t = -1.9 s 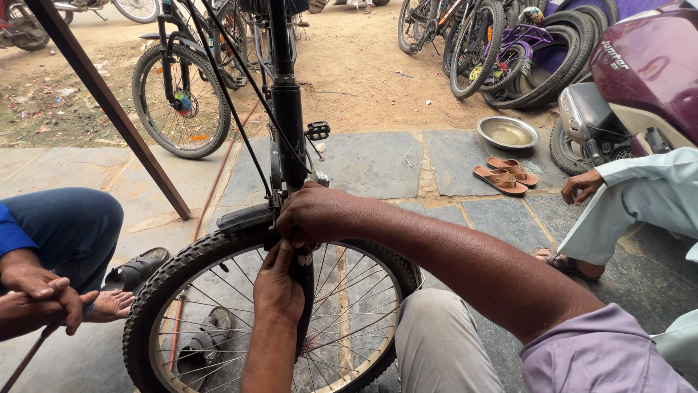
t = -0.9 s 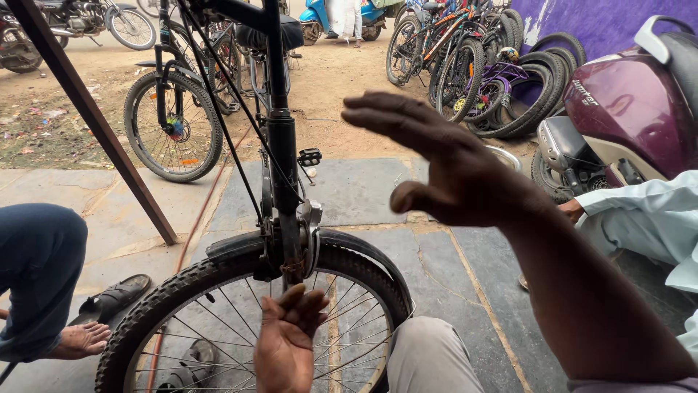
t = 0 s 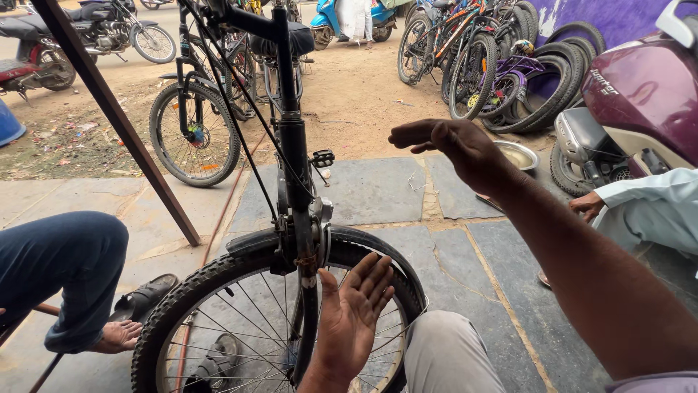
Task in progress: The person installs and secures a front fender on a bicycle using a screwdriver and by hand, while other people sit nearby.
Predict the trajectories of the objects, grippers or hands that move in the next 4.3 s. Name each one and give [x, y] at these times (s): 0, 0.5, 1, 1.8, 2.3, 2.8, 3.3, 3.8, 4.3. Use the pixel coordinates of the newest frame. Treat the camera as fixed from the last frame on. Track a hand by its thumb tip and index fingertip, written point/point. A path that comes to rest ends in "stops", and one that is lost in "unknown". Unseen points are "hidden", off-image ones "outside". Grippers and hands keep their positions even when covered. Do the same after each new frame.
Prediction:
left hand: [318, 272]/[375, 257] [312, 267]/[362, 247] [292, 285]/[328, 231] [292, 257]/[278, 253] [276, 258]/[270, 257] [281, 262]/[273, 263] [301, 260]/[288, 257] [300, 266]/[291, 274] [291, 271]/[295, 267]
right hand: [436, 130]/[394, 131] [418, 191]/[374, 146] [495, 253]/[424, 120] [356, 232]/[356, 206] [366, 170]/[358, 116] [410, 148]/[417, 157] [308, 267]/[306, 253] [304, 274]/[290, 258] [302, 274]/[295, 257]

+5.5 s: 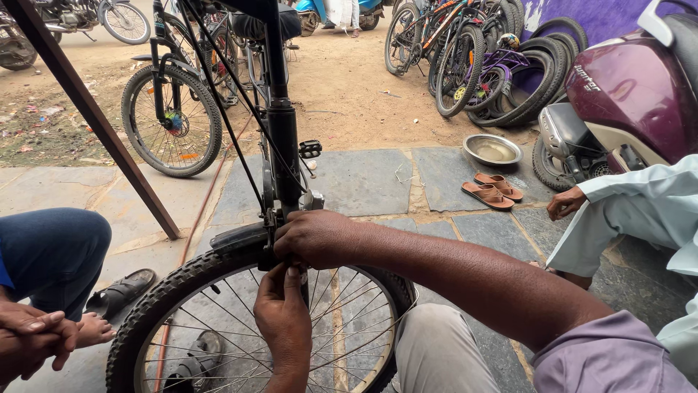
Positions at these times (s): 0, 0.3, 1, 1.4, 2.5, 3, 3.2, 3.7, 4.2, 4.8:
left hand: [293, 266]/[294, 265] [291, 268]/[289, 261] [282, 265]/[285, 255] [283, 265]/[283, 251] [282, 263]/[284, 254] [284, 267]/[281, 256] [283, 265]/[279, 263] [283, 265]/[278, 264] [286, 262]/[279, 265] [286, 261]/[276, 271]
right hand: [295, 268]/[285, 258] [295, 263]/[286, 256] [290, 261]/[277, 235] [298, 266]/[274, 243] [296, 265]/[283, 240] [294, 265]/[282, 241] [295, 267]/[286, 245] [295, 268]/[285, 245] [296, 267]/[284, 246] [397, 254]/[403, 246]

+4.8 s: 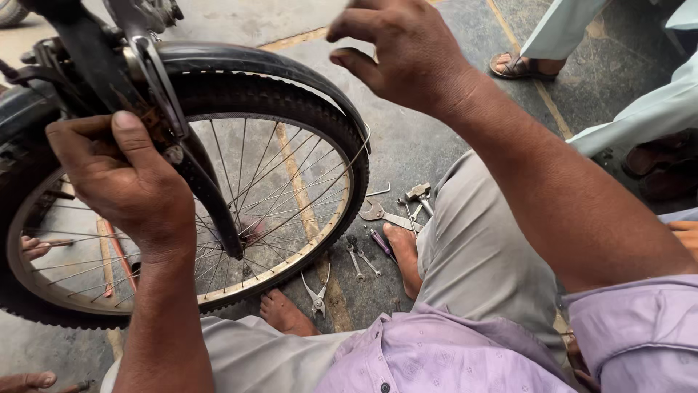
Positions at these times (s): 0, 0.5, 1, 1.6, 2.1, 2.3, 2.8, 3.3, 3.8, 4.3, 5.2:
purple-handled screwdriver: [382, 243] [382, 243] [372, 223] [351, 181] [323, 169] [295, 148] outside [203, 73] [189, 72] [142, 80] [137, 79]
left hand: [133, 113]/[132, 132] [104, 139]/[116, 140] [95, 84]/[103, 103] [118, 68]/[118, 86] [148, 67]/[137, 78] [156, 71]/[126, 69] [141, 91]/[110, 93] [144, 62]/[109, 67] [163, 56]/[112, 62] [141, 61]/[102, 70] [142, 61]/[121, 72]
right hand: [336, 58]/[343, 42] [399, 223]/[399, 218] [364, 235]/[363, 232] [375, 188]/[359, 176] [332, 180]/[328, 165] [307, 166]/[289, 128] outside [246, 114]/[231, 68] [235, 99]/[221, 63] [225, 106]/[196, 68] [201, 93]/[228, 74]

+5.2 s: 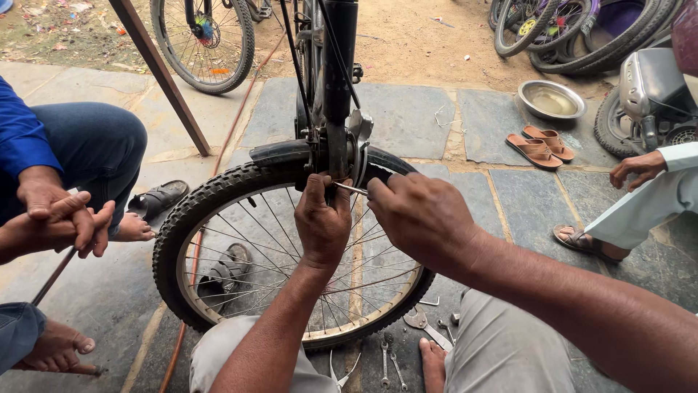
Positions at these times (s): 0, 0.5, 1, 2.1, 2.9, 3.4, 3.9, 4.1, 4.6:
purple-handled screwdriver: [364, 192] [362, 188] [370, 180] [364, 187] [356, 185] [354, 187] [349, 186] [356, 190] [360, 186]
right hand: [375, 205]/[390, 201] [382, 190]/[393, 198] [383, 196]/[390, 179] [387, 189]/[384, 170] [366, 193]/[394, 188] [369, 186]/[386, 181] [368, 190]/[378, 187] [368, 188]/[399, 201] [372, 195]/[397, 199]

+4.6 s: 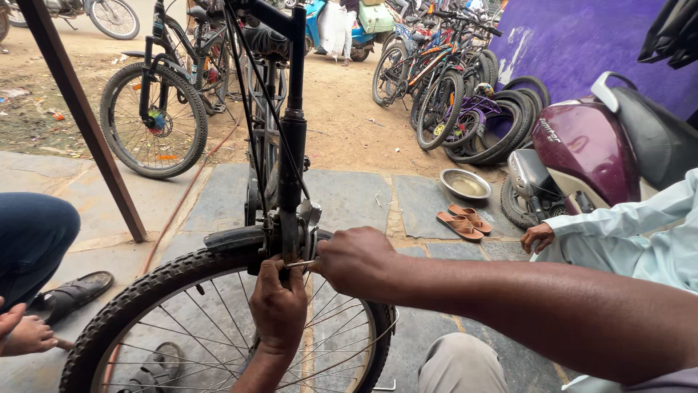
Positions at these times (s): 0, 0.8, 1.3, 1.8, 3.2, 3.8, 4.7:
purple-handled screwdriver: [312, 262] [315, 263] [306, 267] [304, 259] [319, 200] [323, 201] [308, 267]
left hand: [298, 261]/[285, 263] [297, 261]/[283, 264] [296, 262]/[283, 265] [296, 261]/[282, 263] [313, 265]/[303, 276] [312, 262]/[301, 273] [296, 260]/[283, 265]
right hand: [323, 269]/[345, 272] [327, 271]/[328, 246] [303, 275]/[317, 259] [307, 256]/[334, 270] [307, 212]/[310, 193] [308, 210]/[315, 190] [338, 280]/[319, 263]

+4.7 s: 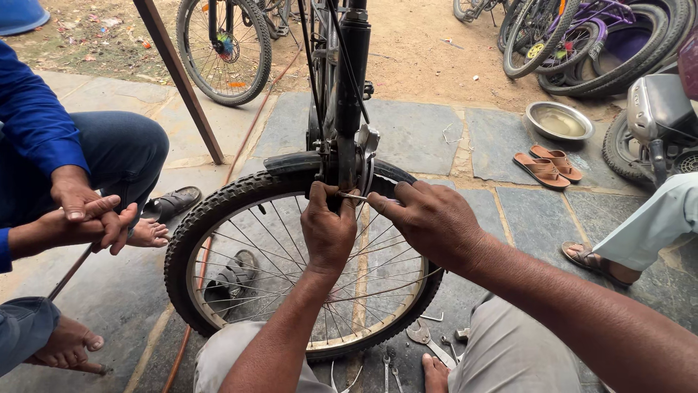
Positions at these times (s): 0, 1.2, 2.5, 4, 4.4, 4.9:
purple-handled screwdriver: [365, 199] [367, 190] [401, 197] [454, 201] [391, 199] [393, 222]
black bicycle's front wheel with fork and fender: [305, 264] [305, 264] [336, 291] [381, 236] [391, 234] [391, 234]
left hand: [353, 191]/[340, 195] [353, 180]/[338, 186] [347, 288]/[320, 229] [361, 186]/[365, 167] [374, 186]/[373, 170] [375, 188]/[370, 165]
right hand: [396, 214]/[377, 195] [368, 193]/[396, 192] [383, 198]/[384, 190] [435, 195]/[440, 184] [384, 185]/[393, 179] [388, 205]/[388, 193]

